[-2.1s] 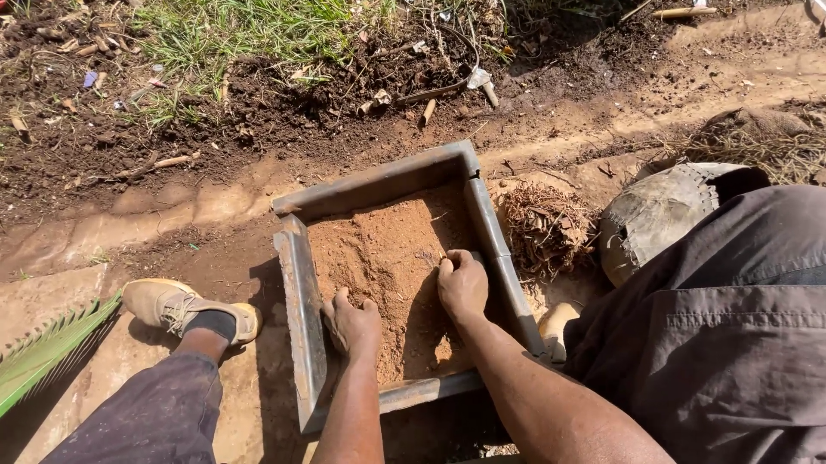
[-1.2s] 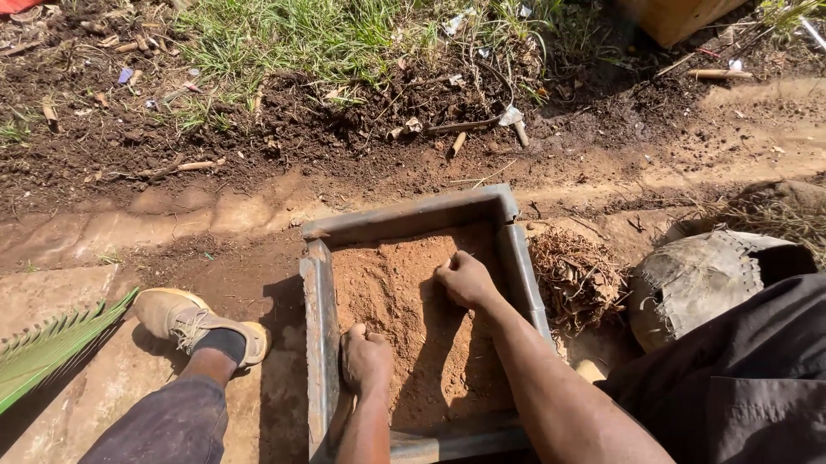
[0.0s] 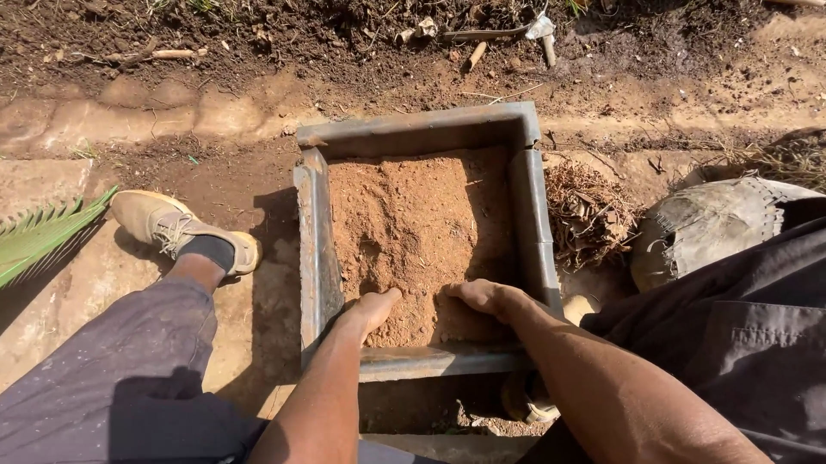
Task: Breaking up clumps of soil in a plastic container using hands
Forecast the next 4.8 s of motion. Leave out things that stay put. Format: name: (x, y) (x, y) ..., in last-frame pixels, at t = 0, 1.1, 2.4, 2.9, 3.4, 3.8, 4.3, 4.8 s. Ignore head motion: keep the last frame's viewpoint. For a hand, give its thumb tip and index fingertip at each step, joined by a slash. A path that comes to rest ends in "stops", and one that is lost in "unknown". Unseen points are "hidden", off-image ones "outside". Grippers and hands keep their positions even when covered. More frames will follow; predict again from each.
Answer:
left hand: (402, 298)/(382, 313) (368, 254)/(355, 264) (357, 260)/(358, 239) (353, 257)/(360, 248) (351, 263)/(357, 249) (358, 281)/(356, 277) (371, 295)/(367, 296) (368, 292)/(362, 295)
right hand: (450, 286)/(465, 296) (455, 260)/(466, 259) (464, 237)/(462, 229) (435, 251)/(434, 240) (449, 214)/(452, 224) (464, 210)/(458, 199) (457, 299)/(473, 294) (459, 234)/(467, 263)

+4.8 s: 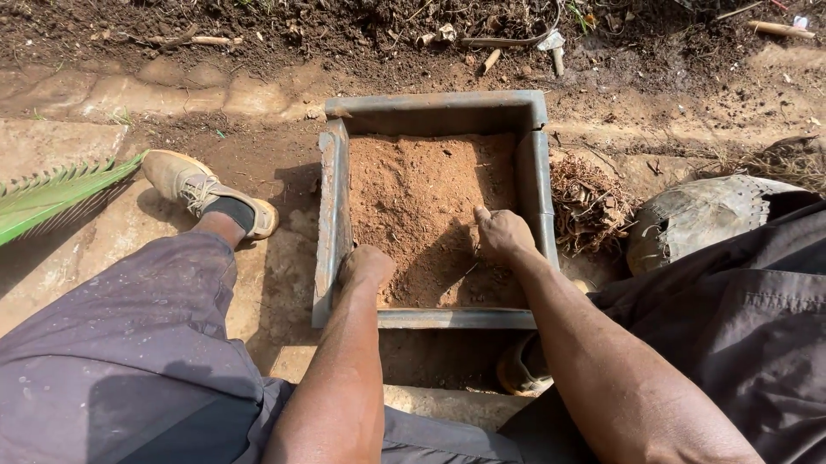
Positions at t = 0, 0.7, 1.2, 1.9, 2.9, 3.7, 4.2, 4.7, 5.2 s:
left hand: (381, 265)/(374, 270) (383, 269)/(375, 277) (387, 256)/(376, 258) (393, 289)/(389, 292) (419, 208)/(394, 208) (338, 180)/(374, 192) (395, 268)/(389, 275) (406, 274)/(404, 287) (405, 262)/(410, 288)
right hand: (473, 208)/(478, 238) (462, 245)/(473, 259) (469, 208)/(470, 220) (472, 281)/(492, 287) (460, 185)/(458, 204) (459, 214)/(468, 217) (437, 253)/(450, 270) (428, 262)/(434, 274) (465, 211)/(468, 209)

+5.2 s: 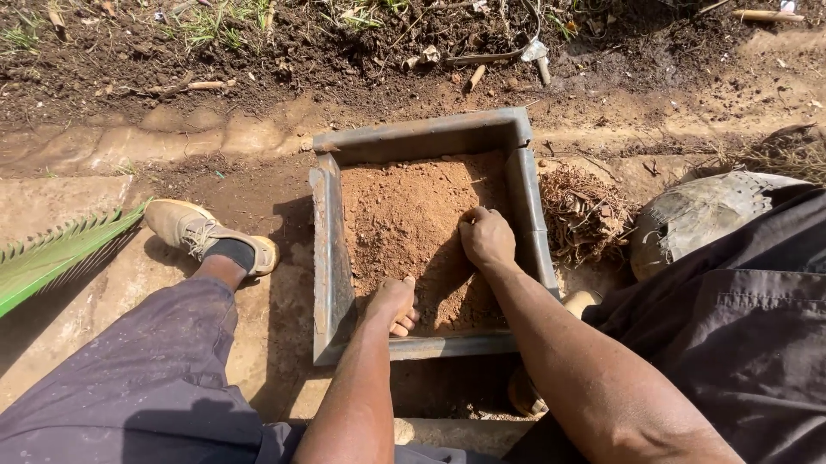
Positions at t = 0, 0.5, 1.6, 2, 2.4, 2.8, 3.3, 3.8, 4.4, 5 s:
left hand: (407, 281)/(414, 307) (411, 272)/(416, 295) (393, 265)/(400, 258) (392, 252)/(391, 257) (404, 267)/(404, 273) (419, 267)/(405, 241) (449, 295)/(441, 262) (433, 296)/(428, 288) (393, 262)/(384, 241) (417, 315)/(419, 295)
right hand: (462, 226)/(465, 224) (461, 219)/(455, 218) (441, 238)/(446, 222) (447, 234)/(453, 230) (436, 244)/(431, 238) (460, 219)/(461, 218) (452, 163)/(467, 172) (442, 160)/(452, 185) (436, 253)/(421, 242) (443, 268)/(464, 281)

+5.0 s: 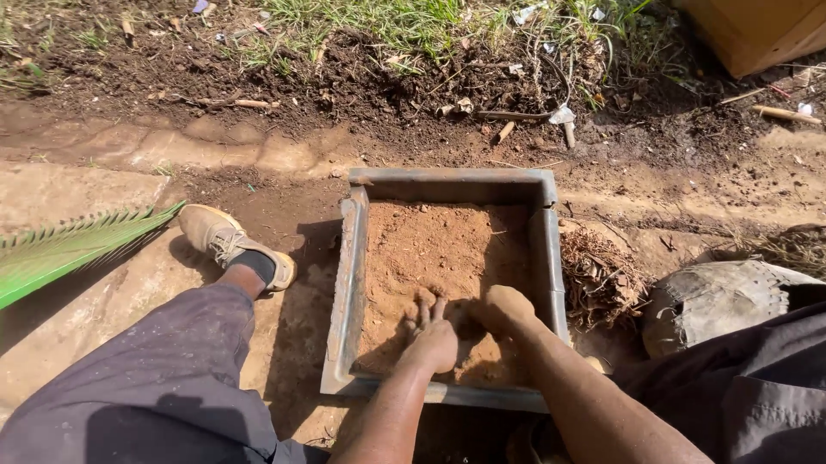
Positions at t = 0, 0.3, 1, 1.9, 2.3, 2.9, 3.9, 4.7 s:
gray square plastic container: (448, 286) (448, 286) (448, 286) (448, 286) (448, 286) (448, 286) (448, 286) (482, 284)
reddish-brown soil: (441, 273) (447, 281) (452, 284) (453, 278) (452, 275) (445, 288) (453, 276) (470, 280)
left hand: (439, 353)/(442, 333) (433, 313)/(426, 288) (404, 237)/(406, 219) (428, 266)/(426, 255) (431, 294)/(427, 282) (404, 342)/(396, 329) (412, 305)/(411, 288) (393, 283)/(402, 271)
right hand: (469, 309)/(486, 325) (448, 307)/(466, 290) (489, 270)/(489, 263) (479, 255)/(479, 278) (477, 275)/(475, 284) (483, 336)/(500, 341) (498, 329)/(506, 327) (421, 366)/(409, 320)

